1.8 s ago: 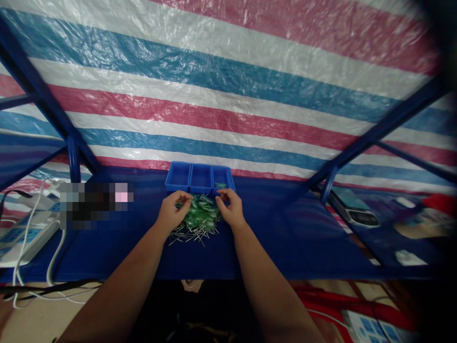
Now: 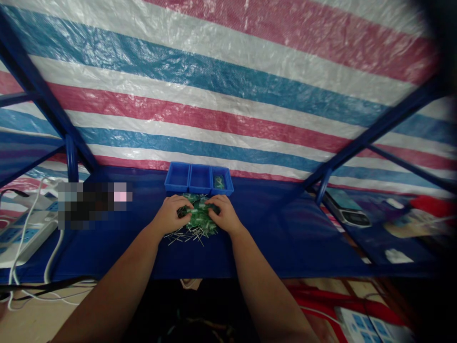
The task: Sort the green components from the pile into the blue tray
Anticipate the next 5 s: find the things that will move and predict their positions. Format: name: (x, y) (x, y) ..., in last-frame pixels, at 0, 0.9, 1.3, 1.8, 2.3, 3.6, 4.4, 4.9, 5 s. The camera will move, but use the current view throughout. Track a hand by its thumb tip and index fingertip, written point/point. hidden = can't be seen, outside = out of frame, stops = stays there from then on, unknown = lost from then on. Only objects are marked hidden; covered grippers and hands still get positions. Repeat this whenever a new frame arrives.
small bag with green component: (211, 207) (213, 200) (221, 182) (221, 182) (221, 182) hidden hidden hidden hidden
small bag with green component: hidden (191, 198) (192, 200) (199, 201) (202, 199) (221, 181) stops
left hand: (189, 214)/(194, 210) (185, 199)/(185, 197) (185, 200)/(186, 198) (192, 206)/(192, 203) (193, 207)/(194, 205) (185, 200)/(187, 198) (193, 204)/(193, 202) (190, 200)/(189, 198) (189, 199)/(188, 198)
right hand: (210, 209)/(205, 204) (222, 196)/(223, 198) (231, 187)/(235, 185) (212, 203)/(211, 196) (208, 208)/(204, 203) (220, 197)/(219, 194) (206, 202)/(205, 200) (208, 201)/(209, 203) (215, 196)/(216, 195)

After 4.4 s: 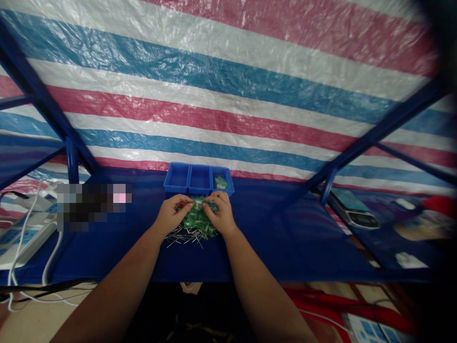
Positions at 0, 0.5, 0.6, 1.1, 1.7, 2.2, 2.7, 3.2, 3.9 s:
small bag with green component: (199, 205) (201, 203) (205, 199) (222, 180) stops
left hand: (192, 205)/(192, 203) (189, 201)/(188, 199) (188, 200)/(186, 199) (185, 200)/(184, 200) (187, 208)/(189, 202) (187, 207)/(189, 203) (185, 206)/(186, 203) (184, 202)/(184, 202) (176, 191)/(175, 191)
right hand: (205, 203)/(204, 201) (208, 202)/(208, 204) (214, 197)/(215, 196) (226, 188)/(230, 181) (222, 195)/(221, 190) (213, 201)/(211, 200) (212, 203)/(209, 202) (212, 202)/(210, 202) (208, 205)/(207, 203)

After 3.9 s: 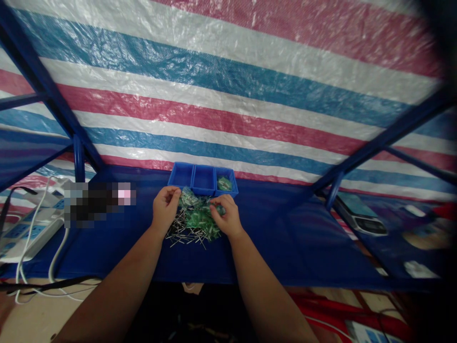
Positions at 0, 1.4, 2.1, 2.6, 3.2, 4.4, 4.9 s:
small bag with green component: (188, 197) (198, 199) (224, 188) (225, 183) stops
left hand: (180, 191)/(179, 191) (195, 200)/(192, 196) (180, 195)/(175, 190) (175, 197)/(174, 196) (175, 199)/(171, 196) (179, 201)/(175, 195) (179, 199)/(177, 200)
right hand: (212, 206)/(211, 203) (197, 209)/(193, 205) (222, 197)/(226, 188) (234, 193)/(230, 189) (223, 193)/(223, 189) (225, 196)/(226, 190) (225, 196)/(227, 190)

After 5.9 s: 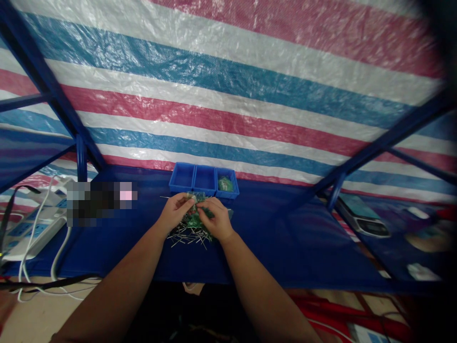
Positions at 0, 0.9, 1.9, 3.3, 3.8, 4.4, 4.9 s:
small bag with green component: (197, 200) (198, 199) (225, 182) (225, 182) (225, 182) (225, 182) hidden
small bag with green component: hidden hidden hidden (211, 209) (214, 207) (227, 195) (226, 189)
left hand: (196, 200)/(196, 202) (194, 201)/(191, 197) (179, 201)/(181, 199) (178, 203)/(182, 203) stops
right hand: (200, 209)/(197, 207) (208, 208)/(201, 199) (223, 197)/(225, 191) (212, 214)/(209, 211) (222, 204)/(220, 204) (237, 193)/(240, 193) (234, 193)/(235, 190)

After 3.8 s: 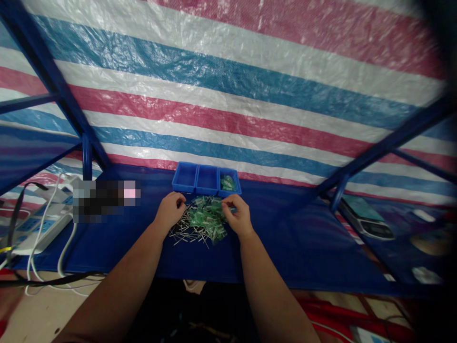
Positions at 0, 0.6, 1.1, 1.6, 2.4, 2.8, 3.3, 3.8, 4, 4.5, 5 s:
small bag with green component: (216, 206) (230, 195) (229, 189) (227, 182) (228, 182) (228, 182) (228, 182) (228, 182) (228, 182) (228, 182) hidden
small bag with green component: hidden hidden hidden hidden hidden hidden (222, 210) (227, 202) (228, 201) (233, 193) (227, 181)
right hand: (224, 203)/(222, 204) (239, 193)/(242, 193) (236, 192)/(237, 189) (232, 182)/(231, 181) (233, 219)/(224, 210) (229, 214)/(225, 209) (230, 211)/(227, 210) (235, 204)/(235, 204) (236, 203)/(237, 203) (244, 195)/(246, 195) (227, 179)/(227, 178)

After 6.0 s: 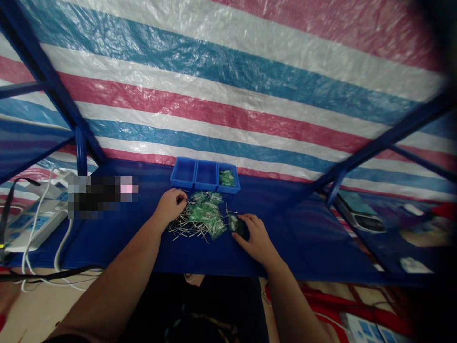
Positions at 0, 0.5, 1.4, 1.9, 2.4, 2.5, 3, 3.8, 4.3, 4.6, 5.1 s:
small bag with green component: (236, 225) (246, 220) (239, 188) (227, 177) stops
right hand: (236, 233)/(238, 217) (245, 221)/(242, 218) (237, 193)/(242, 186) (232, 181)/(229, 179) (228, 186)/(228, 184) (230, 189)/(231, 183) (227, 227)/(228, 210) (232, 217)/(229, 215) (231, 215)/(225, 206) (226, 212)/(221, 203) (216, 212)/(214, 204)

